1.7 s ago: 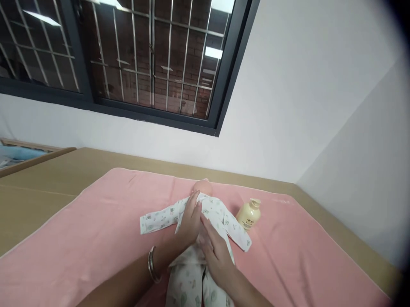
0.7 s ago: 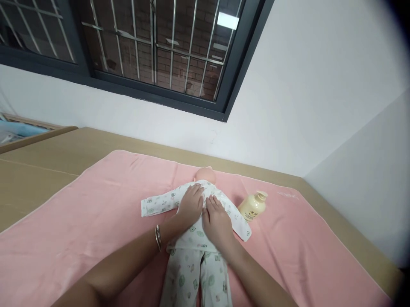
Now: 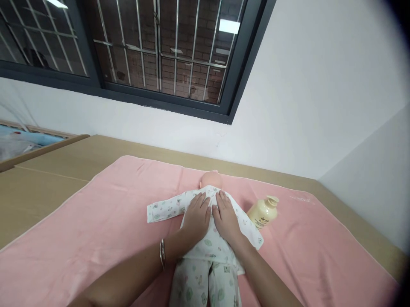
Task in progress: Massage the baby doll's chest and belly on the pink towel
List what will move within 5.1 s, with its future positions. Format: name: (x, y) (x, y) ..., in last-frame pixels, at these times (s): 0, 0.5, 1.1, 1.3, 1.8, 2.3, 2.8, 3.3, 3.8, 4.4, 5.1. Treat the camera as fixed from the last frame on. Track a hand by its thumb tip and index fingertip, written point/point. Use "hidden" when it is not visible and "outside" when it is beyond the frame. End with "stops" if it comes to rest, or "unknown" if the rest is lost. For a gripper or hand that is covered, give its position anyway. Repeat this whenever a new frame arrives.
left hand: (208, 208)/(211, 198) (206, 197)/(206, 189) (206, 202)/(210, 197) (206, 201)/(210, 193) (207, 202)/(209, 193) (206, 201)/(207, 192) (207, 205)/(210, 196) (205, 200)/(206, 191) (205, 201)/(207, 192) (205, 202)/(207, 192) (206, 206)/(210, 195)
right hand: (215, 205)/(216, 192) (211, 213)/(210, 200) (214, 207)/(214, 195) (213, 209)/(213, 198) (213, 206)/(216, 193) (210, 214)/(211, 201) (214, 205)/(217, 192) (213, 212)/(213, 201) (213, 209)/(214, 195) (214, 213)/(211, 202) (214, 208)/(212, 196)

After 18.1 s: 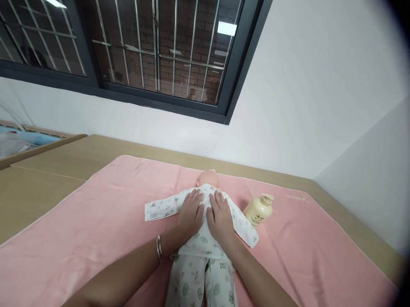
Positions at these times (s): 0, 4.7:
left hand: (201, 205)/(204, 195) (250, 191)/(256, 192)
right hand: (211, 208)/(212, 193) (323, 202)/(327, 180)

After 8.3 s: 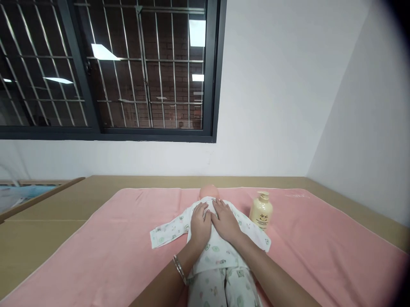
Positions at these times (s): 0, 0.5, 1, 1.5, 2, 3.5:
left hand: (206, 210)/(208, 204) (208, 211)/(208, 203) (210, 212)/(209, 204) (208, 211)/(206, 201) (213, 216)/(211, 206) (207, 210)/(207, 203)
right hand: (212, 213)/(211, 201) (214, 212)/(214, 203) (217, 210)/(218, 200) (215, 225)/(215, 211) (218, 210)/(220, 201) (217, 212)/(218, 204)

